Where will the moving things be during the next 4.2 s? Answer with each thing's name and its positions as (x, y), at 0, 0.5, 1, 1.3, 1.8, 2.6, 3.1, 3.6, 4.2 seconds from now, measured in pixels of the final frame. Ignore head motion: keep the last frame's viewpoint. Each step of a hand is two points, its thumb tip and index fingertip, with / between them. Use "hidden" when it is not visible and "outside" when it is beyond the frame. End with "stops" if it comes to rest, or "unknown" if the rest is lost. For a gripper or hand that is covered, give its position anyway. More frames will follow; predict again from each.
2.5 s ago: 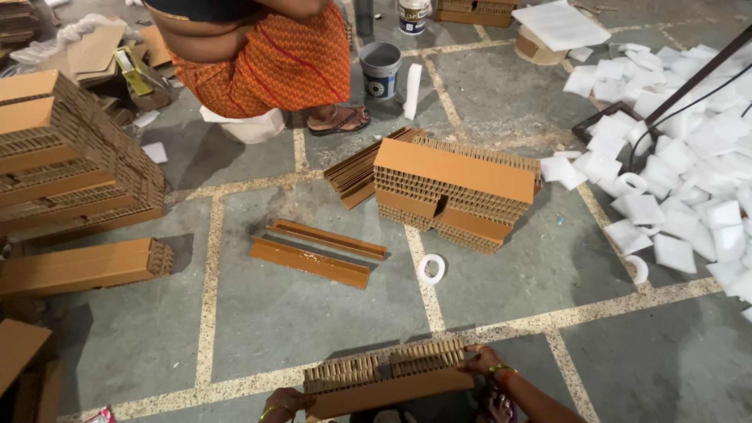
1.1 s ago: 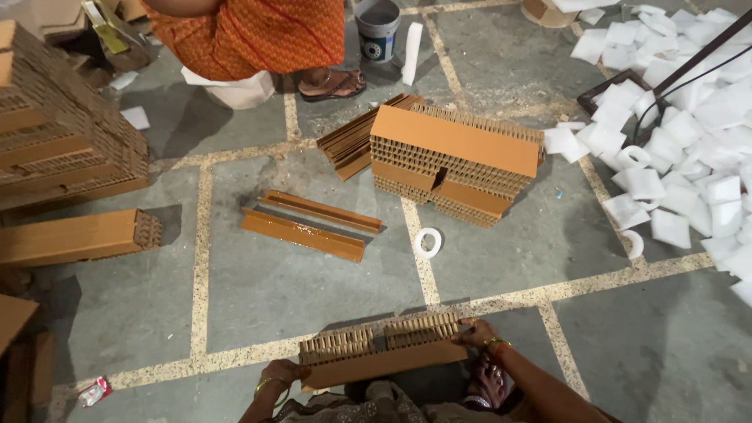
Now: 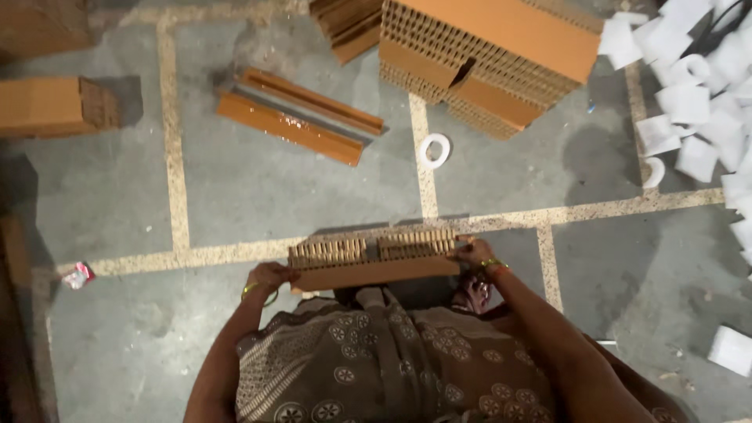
notched honeycomb cardboard block with edge strip: (374, 258) (373, 263) (372, 266) (372, 265) (373, 258) (372, 192) (444, 196) (561, 253) (605, 346)
left hand: (298, 275)/(288, 273) (298, 280)/(286, 279) (297, 280)/(285, 280) (297, 281)/(285, 280) (294, 269)/(290, 268) (191, 241)/(235, 199) (167, 232)/(225, 172) (497, 192)/(524, 183) (574, 300)/(559, 289)
right hand: (446, 255)/(455, 237) (450, 260)/(456, 241) (449, 259)/(457, 240) (450, 261)/(457, 240) (452, 243)/(453, 242) (563, 192)/(521, 178) (667, 310)/(638, 221) (720, 378)/(696, 330) outside/(626, 418)

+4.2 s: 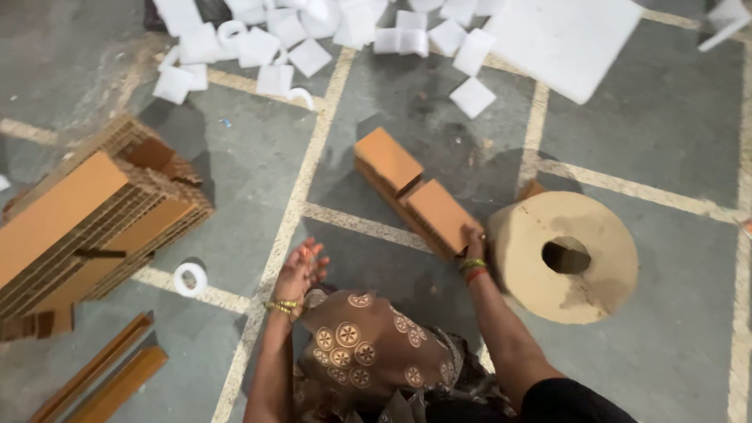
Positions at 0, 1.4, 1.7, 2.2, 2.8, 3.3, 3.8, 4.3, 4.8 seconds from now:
notched honeycomb cardboard block with edge strip: (417, 196) (438, 139) stops
brown cardboard angle strip: (92, 371) (92, 371) (92, 371) (92, 371) (73, 359) (60, 357) (48, 314) (122, 362) (110, 403)
left hand: (304, 249)/(311, 241) outside outside (77, 368)/(72, 360) (84, 362)/(80, 353) (63, 356)/(63, 354) (42, 345)/(31, 357) (147, 391)/(131, 402) outside
right hand: (469, 222)/(467, 220) (285, 251)/(270, 236) (259, 367)/(222, 360) (286, 311)/(270, 301) (298, 278)/(295, 276) (288, 279)/(281, 278) (192, 318)/(155, 264) (110, 414)/(99, 319) outside/(59, 367)

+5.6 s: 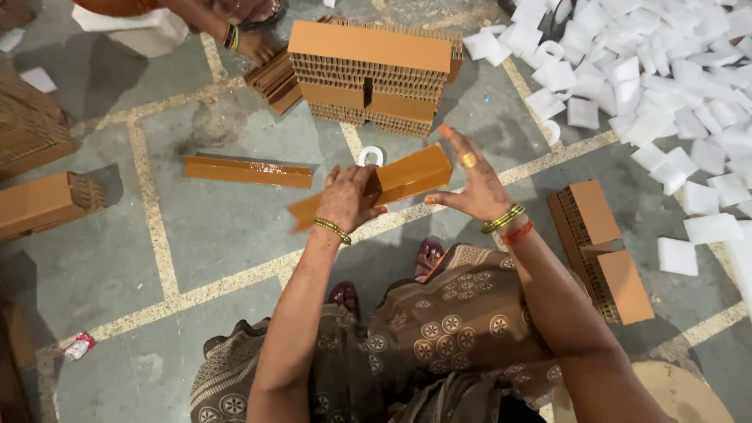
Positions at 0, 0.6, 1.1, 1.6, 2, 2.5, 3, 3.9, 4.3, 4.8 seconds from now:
brown cardboard angle strip: (374, 187) (341, 192) (334, 191) (337, 207) (361, 214) (374, 201) (384, 214) (392, 209) (408, 209) (413, 202)
left hand: (386, 215)/(373, 165) (370, 186)/(377, 168) (367, 188)/(376, 173) (375, 206)/(372, 199) (388, 212)/(388, 190) (374, 217)/(369, 177) (377, 212)/(380, 206) (363, 206)/(365, 197) (382, 216)/(380, 211) (362, 211)/(364, 185)
right hand: (428, 204)/(443, 130) (416, 221)/(421, 167) (414, 205)/(415, 179) (413, 201)/(418, 196) (406, 206)/(400, 193) (412, 210)/(409, 186) (402, 218)/(395, 196) (402, 221)/(399, 189) (398, 214)/(396, 210) (401, 210)/(398, 192)

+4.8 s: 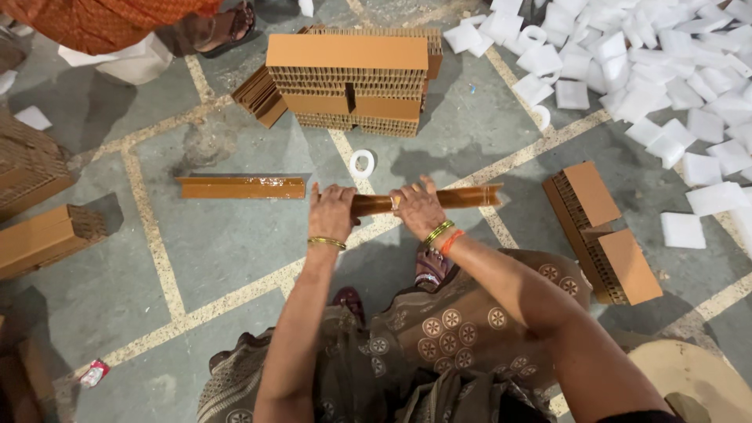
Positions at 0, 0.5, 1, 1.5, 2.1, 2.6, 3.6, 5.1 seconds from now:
brown cardboard angle strip: (405, 202) (418, 200) (410, 200) (376, 187) (354, 184) (372, 185) (338, 164) (319, 162)
left hand: (355, 216)/(353, 191) (376, 211)/(374, 206) (355, 203)/(373, 153) (370, 196)/(364, 169) (344, 168)/(328, 143) (381, 183)/(378, 173) (368, 170)/(353, 161) (325, 164)/(312, 147)
right hand: (393, 212)/(389, 194) (391, 208)/(387, 202) (387, 208)/(387, 192) (384, 203)/(386, 185) (381, 219)/(378, 185) (383, 212)/(389, 196) (378, 213)/(390, 200) (394, 220)/(394, 195)

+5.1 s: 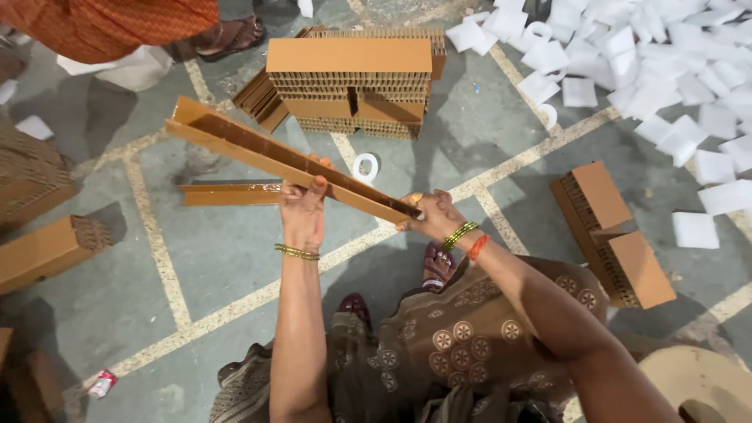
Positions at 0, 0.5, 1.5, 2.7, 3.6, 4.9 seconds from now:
brown cardboard angle strip: (317, 176) (337, 183) (361, 188) (357, 193) (329, 167) (235, 196)
left hand: (323, 180)/(310, 162) (355, 181)/(344, 175) (370, 191)/(359, 173) (332, 198)/(316, 152) (361, 183)/(352, 175) (241, 191)/(238, 182)
right hand: (395, 231)/(394, 206) (391, 225)/(397, 210) (391, 213)/(393, 192) (394, 220)/(394, 189) (402, 219)/(402, 199) (388, 237)/(376, 182)

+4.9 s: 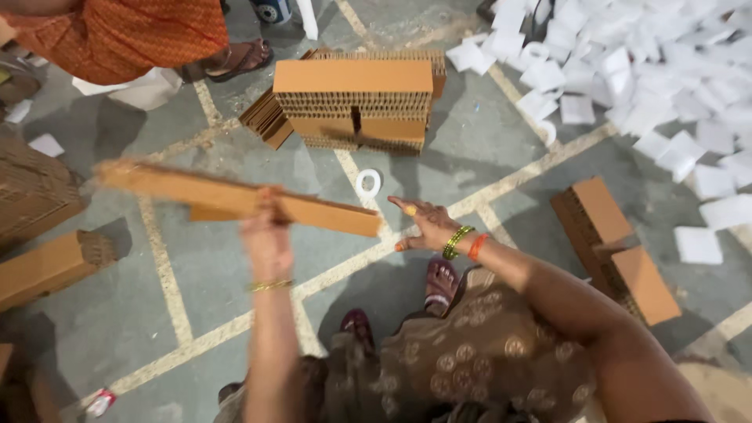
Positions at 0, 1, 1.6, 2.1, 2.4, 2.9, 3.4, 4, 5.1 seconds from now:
brown cardboard angle strip: (259, 202) (167, 226) (149, 220) (161, 226) (169, 226) (193, 227) (229, 223) (303, 202) (320, 190)
honeycomb cardboard block: (353, 82) (357, 75) (339, 139) (337, 249) stops
left hand: (265, 198)/(263, 189) (199, 225)/(190, 217) (195, 221)/(178, 211) (198, 226)/(181, 216) (203, 220)/(190, 215) (202, 228)/(196, 218) (208, 227)/(205, 208) (147, 241)/(139, 221) (193, 210)/(187, 203)
right hand: (398, 254)/(391, 200) (368, 108)/(367, 54) (350, 175)/(341, 122) (346, 266)/(339, 228) (345, 224)/(336, 206) (348, 231)/(329, 193) (384, 198)/(367, 176) (438, 165)/(422, 149) (447, 159)/(440, 156)

